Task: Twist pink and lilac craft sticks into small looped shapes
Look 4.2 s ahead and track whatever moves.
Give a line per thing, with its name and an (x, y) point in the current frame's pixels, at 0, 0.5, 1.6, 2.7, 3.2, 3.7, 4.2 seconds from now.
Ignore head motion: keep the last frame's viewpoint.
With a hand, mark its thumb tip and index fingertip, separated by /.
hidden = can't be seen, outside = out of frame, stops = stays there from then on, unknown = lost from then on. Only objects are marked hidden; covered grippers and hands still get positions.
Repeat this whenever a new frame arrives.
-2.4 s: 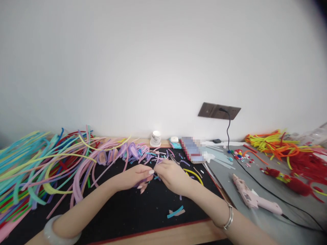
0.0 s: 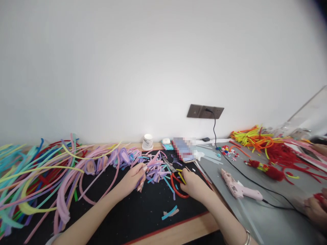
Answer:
scissors with red and yellow handles: (177, 181) (183, 174) (167, 182) (168, 184) (169, 184) (168, 185) hidden
right hand: (184, 183)/(183, 178) (185, 178)/(185, 177) (159, 185)/(171, 191) (158, 184)/(173, 193) (160, 183)/(172, 194) (157, 185)/(173, 195) unknown

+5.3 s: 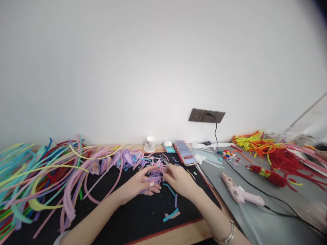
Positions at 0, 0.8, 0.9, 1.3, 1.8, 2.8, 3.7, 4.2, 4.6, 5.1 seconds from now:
pink and lilac looped pipe cleaner shape: (152, 180) (150, 174) (151, 174) (151, 173) (151, 174) (150, 177) (152, 187) (154, 192) (152, 196) (153, 189)
left hand: (157, 182)/(157, 169) (151, 170)/(152, 168) (151, 169)/(152, 166) (151, 172)/(147, 183) (152, 169)/(149, 179) (156, 178)/(155, 183) (158, 187)/(155, 188) (159, 194)/(153, 204) (160, 188)/(155, 203) (159, 186)/(156, 197)
right hand: (166, 174)/(168, 177) (158, 170)/(159, 176) (158, 170)/(160, 175) (156, 171)/(158, 178) (155, 171)/(157, 178) (153, 172)/(157, 180) (150, 180)/(156, 187) (153, 178)/(160, 184) (151, 179)/(159, 187) (151, 179)/(159, 187)

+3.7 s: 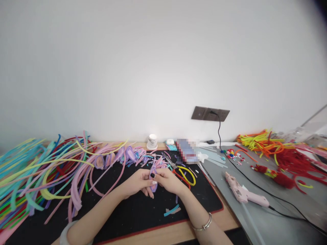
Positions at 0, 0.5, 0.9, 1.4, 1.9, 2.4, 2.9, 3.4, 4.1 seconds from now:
pink and lilac looped pipe cleaner shape: (154, 182) (155, 187) (153, 191) (154, 184) (154, 187) (150, 170) (149, 168) (152, 175) (153, 179)
left hand: (159, 183)/(157, 184) (160, 189)/(154, 198) (161, 184)/(156, 198) (160, 182)/(157, 192) (160, 187)/(154, 195) (155, 170)/(153, 172) (155, 166)/(152, 167) (158, 174)/(156, 179) (160, 179)/(155, 185)
right hand: (152, 175)/(158, 183) (154, 173)/(162, 179) (152, 175)/(160, 182) (153, 175)/(160, 183) (152, 178)/(160, 186) (155, 174)/(159, 177) (158, 167)/(160, 173) (159, 167)/(156, 168) (159, 168)/(159, 173)

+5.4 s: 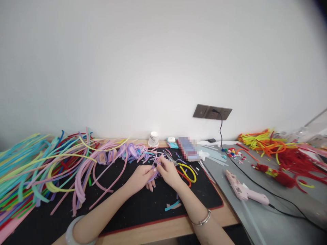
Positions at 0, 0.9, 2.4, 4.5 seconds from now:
pink and lilac looped pipe cleaner shape: (154, 173) (155, 173) (145, 155) (141, 149)
left hand: (158, 169)/(155, 177) (159, 169)/(155, 181) (147, 156)/(140, 163) (87, 151)/(89, 150)
right hand: (157, 165)/(160, 170) (157, 164)/(160, 173) (166, 159)/(168, 169) (165, 160)/(167, 171)

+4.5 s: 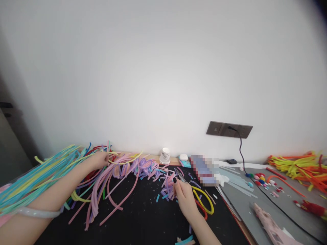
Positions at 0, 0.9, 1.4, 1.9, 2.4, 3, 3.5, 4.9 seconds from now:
pair of long pink pipe cleaners: hidden hidden (109, 159) (108, 142) (174, 183) (166, 202) (165, 201) (169, 194)
left hand: (106, 164)/(107, 163) (99, 168)/(101, 167) (103, 160)/(98, 164) (100, 134)/(90, 140) (177, 185)/(172, 192) (174, 200)/(170, 208) (173, 197)/(171, 208) (174, 193)/(172, 204)
right hand: (176, 181)/(178, 194) (176, 180)/(178, 194) (176, 180)/(177, 194) (176, 181)/(178, 194) (174, 182)/(173, 190) (177, 177)/(177, 181) (175, 178)/(181, 186) (188, 173)/(189, 175)

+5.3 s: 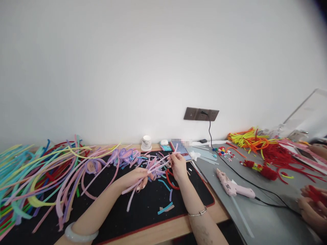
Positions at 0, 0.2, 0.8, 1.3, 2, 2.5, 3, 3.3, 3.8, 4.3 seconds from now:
pair of long pink pipe cleaners: (149, 173) (150, 171) (150, 171) (148, 174) (137, 183) (129, 191) stops
left hand: (152, 172)/(152, 179) (147, 172)/(146, 179) (141, 174)/(143, 178) (142, 180)/(143, 186) (143, 181)/(146, 184) (148, 179)/(144, 184) (148, 180)/(143, 184) (147, 176)/(141, 180) stops
right hand: (171, 153)/(171, 157) (173, 152)/(174, 157) (171, 153)/(173, 157) (171, 153)/(173, 155) (163, 157)/(164, 159) (154, 163)/(154, 165) (162, 158)/(160, 153) stops

